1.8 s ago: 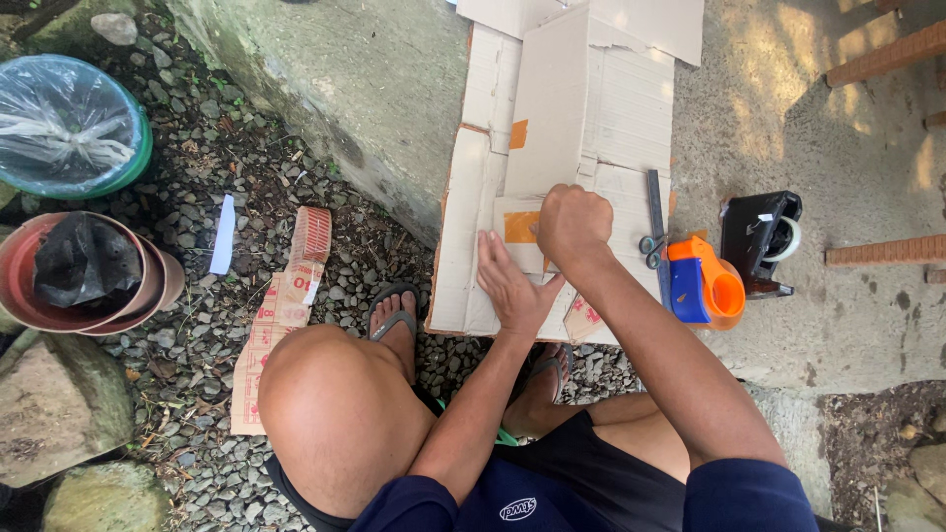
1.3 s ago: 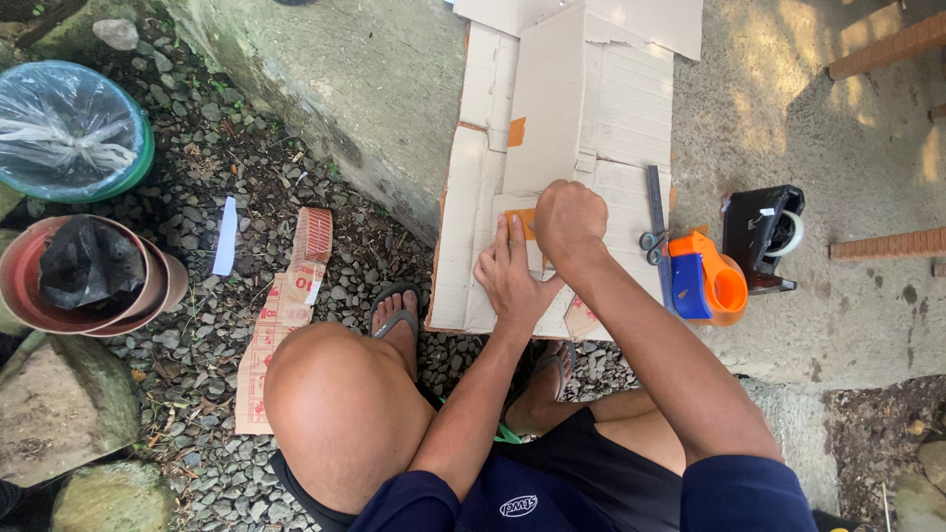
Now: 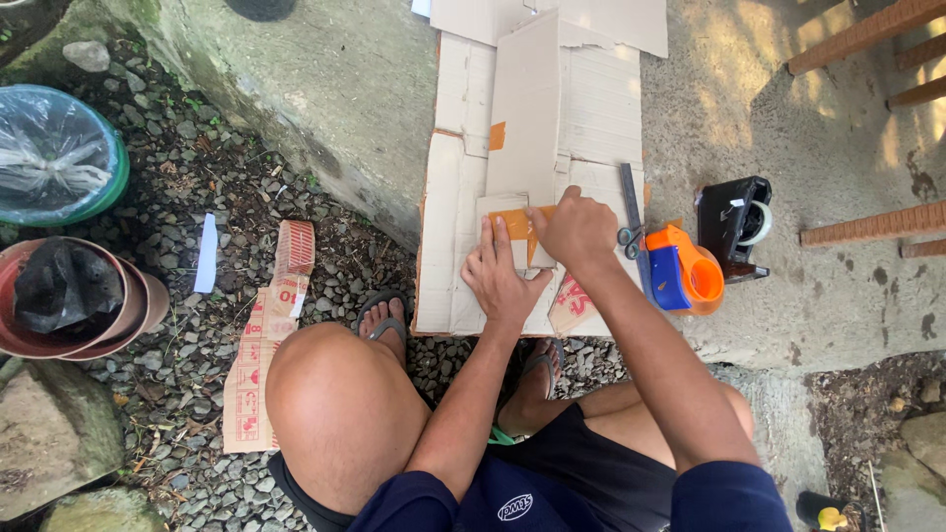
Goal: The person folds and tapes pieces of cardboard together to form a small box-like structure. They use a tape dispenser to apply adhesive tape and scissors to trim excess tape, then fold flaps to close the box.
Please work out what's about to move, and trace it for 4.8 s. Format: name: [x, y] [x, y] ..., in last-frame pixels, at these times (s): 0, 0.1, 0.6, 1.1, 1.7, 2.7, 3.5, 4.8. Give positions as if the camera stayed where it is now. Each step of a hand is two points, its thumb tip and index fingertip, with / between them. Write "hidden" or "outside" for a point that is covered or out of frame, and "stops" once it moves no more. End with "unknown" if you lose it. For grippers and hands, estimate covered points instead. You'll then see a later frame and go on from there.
folded cardboard box with tape: [526, 136] [526, 137] [526, 138] [520, 140] [516, 141] [526, 164] [501, 170] [507, 162]
left hand: [548, 274]/[498, 220] [549, 273]/[499, 220] [545, 267]/[497, 221] [540, 276]/[493, 221] [534, 277]/[488, 220] [516, 279]/[474, 229] [514, 288]/[473, 236] [513, 288]/[473, 234]
right hand: [527, 213]/[573, 210] [525, 210]/[563, 218] [527, 241]/[549, 231] [531, 206]/[545, 230] [540, 234]/[536, 238] [514, 255]/[517, 256] [505, 258]/[509, 258] [620, 241]/[625, 231]

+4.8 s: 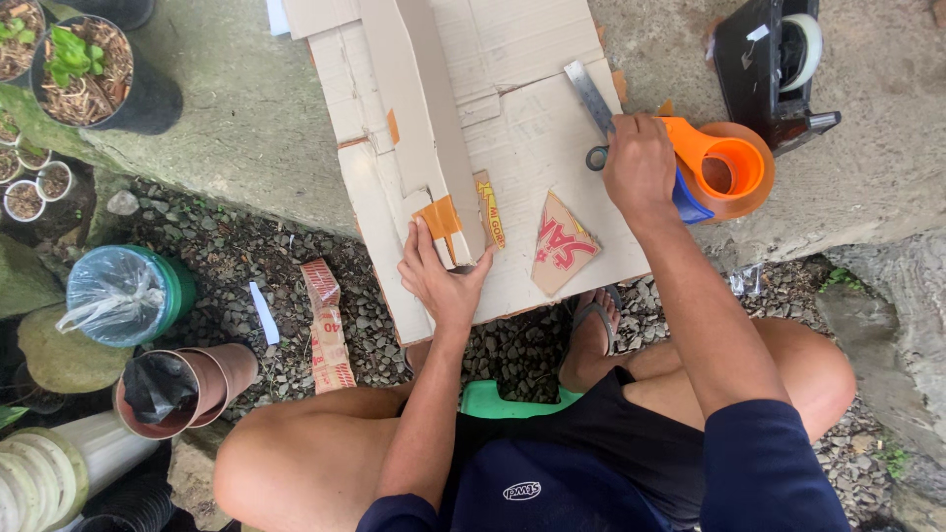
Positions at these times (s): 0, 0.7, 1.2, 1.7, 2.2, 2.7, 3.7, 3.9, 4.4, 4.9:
folded cardboard box with tape: [423, 126] [423, 125] [422, 115] [426, 122] [428, 128] [437, 141] [430, 144] [430, 145] [431, 129] [436, 123]
steel ruler: [609, 121] [630, 157] [616, 133] [616, 59] [588, 236] [535, 269] [542, 318] [546, 331] [564, 334] [531, 296]
grey-handled scissors: [599, 157] [599, 157] [558, 87] [534, 98] stops
left hand: [492, 251]/[418, 220] [495, 254]/[418, 219] [495, 254]/[417, 218] [505, 263]/[422, 217] [477, 227]/[432, 230] [482, 222]/[419, 186] [478, 219]/[420, 188] [477, 218]/[416, 189] [476, 218]/[421, 188] [482, 221]/[425, 191]
right hand: [613, 140]/[615, 125] [607, 179]/[605, 151] [602, 131]/[629, 87] [624, 97]/[629, 80] [561, 178]/[572, 145] [503, 220]/[502, 168] [510, 257]/[503, 206] [510, 268]/[504, 219] [533, 281]/[531, 235] [490, 231]/[498, 187]

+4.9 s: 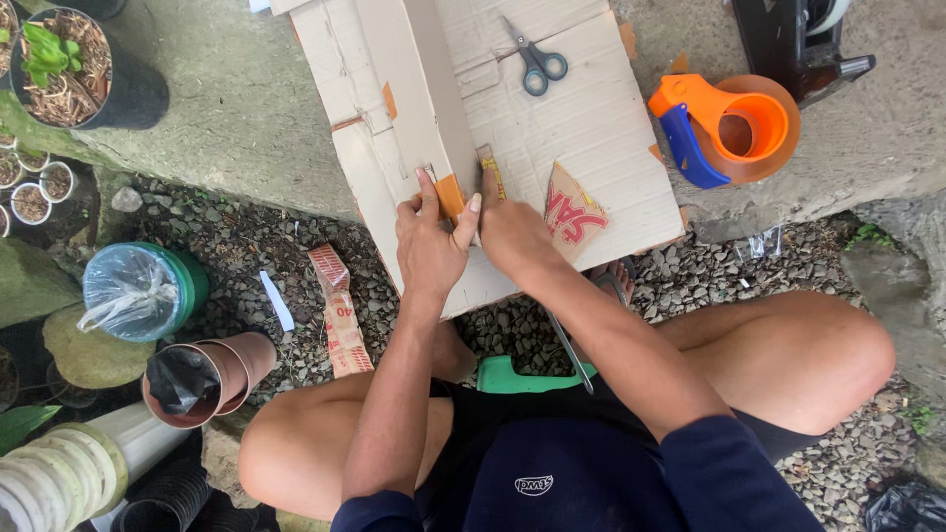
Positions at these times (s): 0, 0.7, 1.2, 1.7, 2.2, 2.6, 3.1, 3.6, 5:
folded cardboard box with tape: [423, 100] [416, 88] [421, 81] [416, 85] [386, 102] [317, 212] [363, 229] [368, 229] [378, 220]
steel ruler: [537, 278] [615, 139] [623, 145] stops
left hand: [479, 206]/[418, 174] [477, 198]/[418, 169] [478, 199]/[414, 178] [474, 200]/[415, 180] [422, 236]/[409, 203] [472, 240]/[466, 222] [500, 241]/[507, 250] [449, 232]/[461, 182] [440, 249]/[450, 167]
right hand: [490, 214]/[497, 165] [591, 114]/[604, 94] [505, 174]/[511, 169] [487, 192]/[483, 182] [461, 184]/[459, 176] [445, 216]/[438, 193] [457, 208]/[451, 192] [463, 213]/[457, 196] [471, 216]/[465, 197]

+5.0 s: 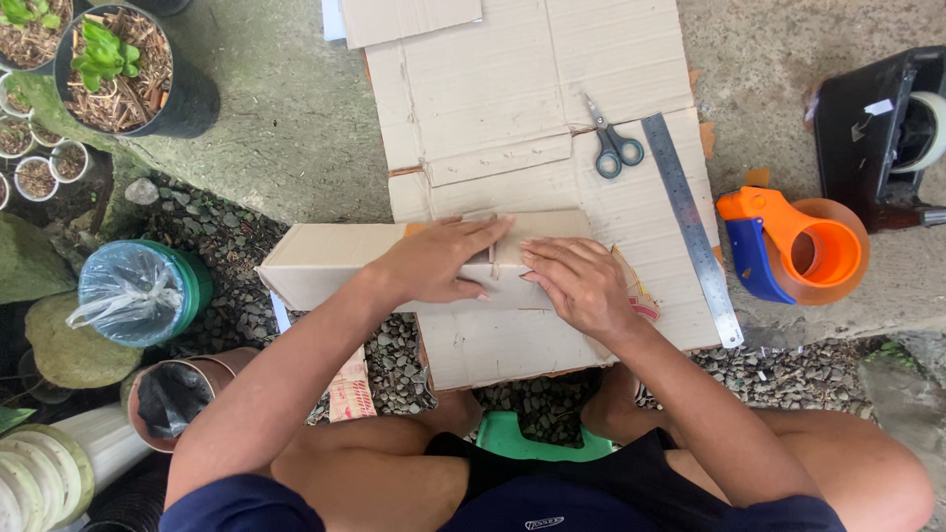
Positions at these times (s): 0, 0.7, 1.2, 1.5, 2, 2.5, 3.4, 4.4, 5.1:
pointed cardboard scrap with red letters: [637, 301] [637, 301] [637, 301] [637, 301] [637, 301] [637, 301] [637, 301] [609, 295] [565, 282]
left hand: [483, 299]/[507, 219] [480, 277]/[492, 271] [470, 286]/[479, 279] [458, 287]/[490, 270] [500, 273]/[510, 242] [497, 276]/[512, 247] [509, 256]/[500, 237] [512, 262]/[523, 226] [512, 261]/[527, 224]
right hand: [526, 276]/[523, 257] [528, 275]/[525, 257] [528, 276]/[525, 256] [527, 276]/[525, 254] [533, 277]/[528, 249] [555, 261]/[544, 232] [708, 245]/[769, 235] [604, 306]/[657, 263] [532, 311]/[564, 278]

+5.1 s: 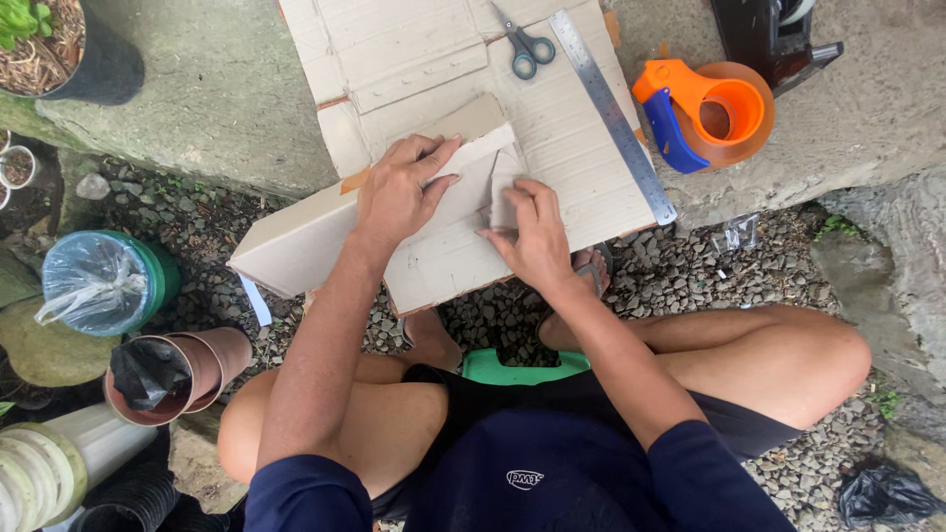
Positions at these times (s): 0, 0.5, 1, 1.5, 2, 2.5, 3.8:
pointed cardboard scrap with red letters: [507, 189] [508, 207] [482, 201] [483, 196] [496, 204] [481, 186] [620, 154]
left hand: [455, 182]/[461, 138] [456, 187]/[462, 146] [458, 185]/[461, 143] [459, 185]/[461, 144] [457, 186]/[460, 144] [456, 192]/[459, 144] [455, 183]/[454, 160]
right hand: [487, 234]/[510, 192] [532, 223]/[531, 218] [496, 215]/[498, 214] [500, 206]/[504, 204] [519, 219]/[524, 216] [505, 197]/[498, 181] [598, 195]/[599, 191]

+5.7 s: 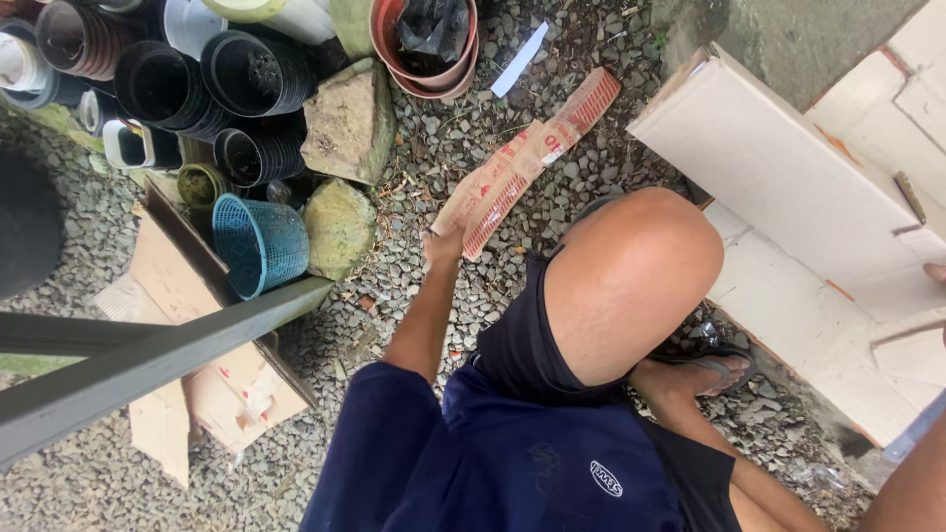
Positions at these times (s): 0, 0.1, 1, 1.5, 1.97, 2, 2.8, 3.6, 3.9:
folded cardboard box with tape: hidden hidden [793, 198] [781, 185] [790, 180] [794, 180] [868, 184] [875, 187] [872, 193]
long red-printed cardboard strip: [488, 192] [491, 194] [481, 173] [456, 189] [477, 192] [478, 202] hidden hidden hidden
left hand: [474, 208]/[419, 222] [472, 222]/[418, 250] [451, 205]/[447, 206] [438, 213]/[433, 205] [454, 204]/[423, 178] [459, 196]/[426, 169] outside outside outside

